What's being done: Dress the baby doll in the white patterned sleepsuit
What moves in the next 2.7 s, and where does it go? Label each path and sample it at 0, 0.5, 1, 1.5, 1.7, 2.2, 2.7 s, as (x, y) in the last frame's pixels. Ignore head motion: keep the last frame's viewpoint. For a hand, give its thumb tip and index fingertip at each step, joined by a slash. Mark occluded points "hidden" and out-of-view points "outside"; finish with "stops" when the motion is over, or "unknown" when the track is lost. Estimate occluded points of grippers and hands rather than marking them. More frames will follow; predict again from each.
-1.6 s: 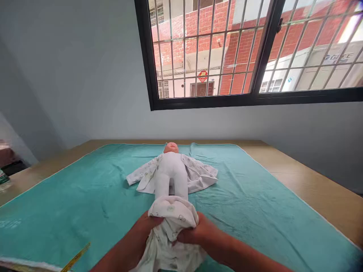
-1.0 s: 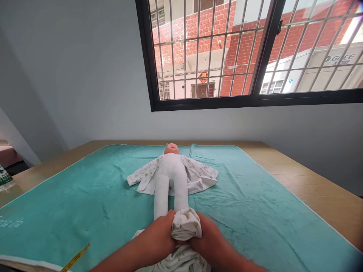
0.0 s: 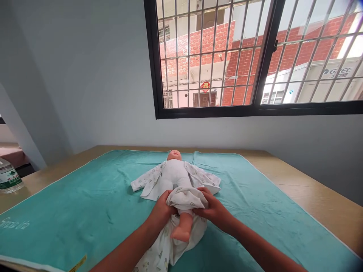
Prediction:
white patterned baby pants: (179, 206) (175, 204) (175, 206) (179, 208) (178, 206) (178, 212) (171, 230)
left hand: (177, 211)/(179, 197) (181, 188)/(180, 183) (181, 193)/(187, 191) (184, 188)/(187, 184) (177, 176)/(184, 177) (177, 189)/(178, 190) (170, 225)/(163, 225)
right hand: (194, 211)/(189, 200) (193, 187)/(191, 180) (192, 187)/(189, 192) (190, 182)/(186, 184) (192, 171)/(188, 177) (187, 173)/(188, 177) (187, 202)/(189, 204)

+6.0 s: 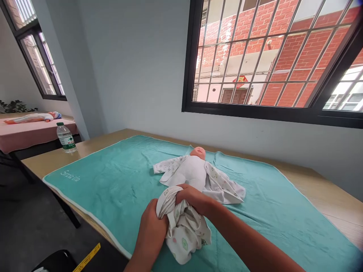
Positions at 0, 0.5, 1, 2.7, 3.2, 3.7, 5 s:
white patterned baby pants: (181, 224) (181, 235) (181, 239) (173, 219) (182, 222) (188, 223) (192, 214)
baby doll: (193, 170) (193, 170) (193, 170) (196, 168) (196, 168) (195, 169) (199, 163)
left hand: (168, 212)/(166, 207) (158, 225)/(156, 224) (157, 219)/(156, 219) (168, 201)/(171, 199) (172, 201)/(170, 198) (173, 204)/(170, 201) (180, 189)/(180, 189)
right hand: (177, 204)/(170, 200) (170, 230)/(163, 216) (163, 225)/(166, 217) (177, 206)/(176, 199) (182, 203)/(179, 203) (183, 205)/(181, 203) (211, 201)/(208, 197)

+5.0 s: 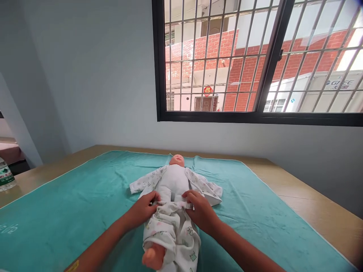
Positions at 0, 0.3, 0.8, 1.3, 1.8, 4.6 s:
white patterned baby pants: (174, 230) (173, 219) (175, 199) (174, 203) (173, 201) (178, 200)
baby doll: (175, 178) (175, 178) (175, 178) (175, 178) (175, 178) (177, 166)
left hand: (159, 205)/(159, 206) (161, 189)/(160, 190) (164, 175)/(163, 176) (165, 177)/(164, 179) (163, 173)/(162, 174) (166, 178)/(168, 181)
right hand: (192, 209)/(188, 206) (189, 197)/(188, 195) (190, 178)/(191, 179) (187, 189)/(190, 188) (186, 173)/(190, 177) (190, 179)/(185, 177)

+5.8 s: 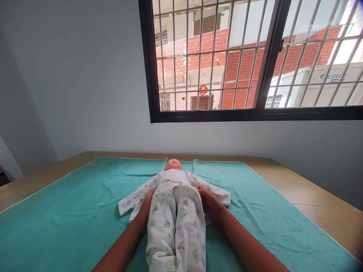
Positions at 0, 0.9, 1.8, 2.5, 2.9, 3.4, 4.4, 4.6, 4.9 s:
white patterned baby pants: (175, 224) (176, 222) (176, 220) (176, 230) (176, 230) (176, 230) (173, 254) (174, 253) (173, 256)
white patterned baby top: (195, 182) (195, 182) (195, 182) (195, 197) (200, 203) (178, 208) (174, 202) stops
baby doll: (174, 178) (174, 180) (175, 185) stops
left hand: (162, 191)/(163, 193) (163, 193)/(161, 193) (163, 177)/(162, 183) (142, 212)/(136, 208) (133, 199)/(134, 199) (168, 248)/(169, 239) outside outside outside
right hand: (195, 191)/(198, 195) (187, 191)/(187, 189) (186, 177)/(189, 181) (215, 208)/(220, 208) (222, 189)/(224, 199) (183, 240)/(187, 247) outside outside outside

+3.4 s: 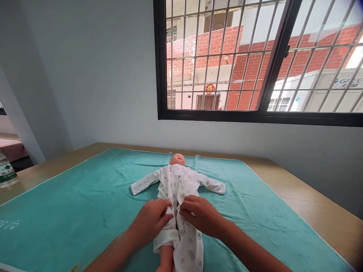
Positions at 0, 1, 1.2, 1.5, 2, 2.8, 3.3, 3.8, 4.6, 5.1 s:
white patterned baby pants: (179, 230) (174, 223) (175, 223) (174, 223) (175, 230) (171, 212) stops
left hand: (172, 215)/(173, 210) (151, 236)/(151, 240) (158, 233)/(160, 232) (164, 268)/(168, 242) (155, 259)/(157, 255) (165, 181)/(167, 172) (166, 164)/(166, 166) (180, 169)/(183, 168) (181, 218)/(186, 210) (190, 244)/(192, 249)
right hand: (184, 211)/(186, 216) (170, 255)/(178, 248) (169, 245)/(175, 245) (167, 252)/(174, 254) (182, 212)/(188, 214) (184, 175)/(189, 181) (189, 180)/(188, 172) (198, 171)/(196, 169) (194, 183)/(200, 185) (202, 185)/(204, 188)

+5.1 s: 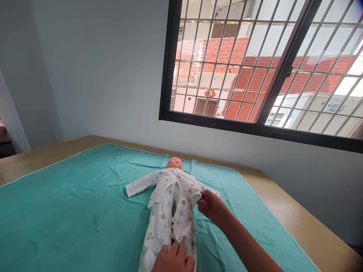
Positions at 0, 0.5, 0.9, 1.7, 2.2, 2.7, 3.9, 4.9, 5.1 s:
right hand: (200, 194)/(201, 196) (190, 199)/(193, 206) (186, 192)/(188, 198) (179, 214)/(180, 210) (180, 210)/(179, 211) (177, 220)/(177, 227) (177, 188)/(178, 197) (175, 194)/(176, 196) (175, 193)/(175, 196)

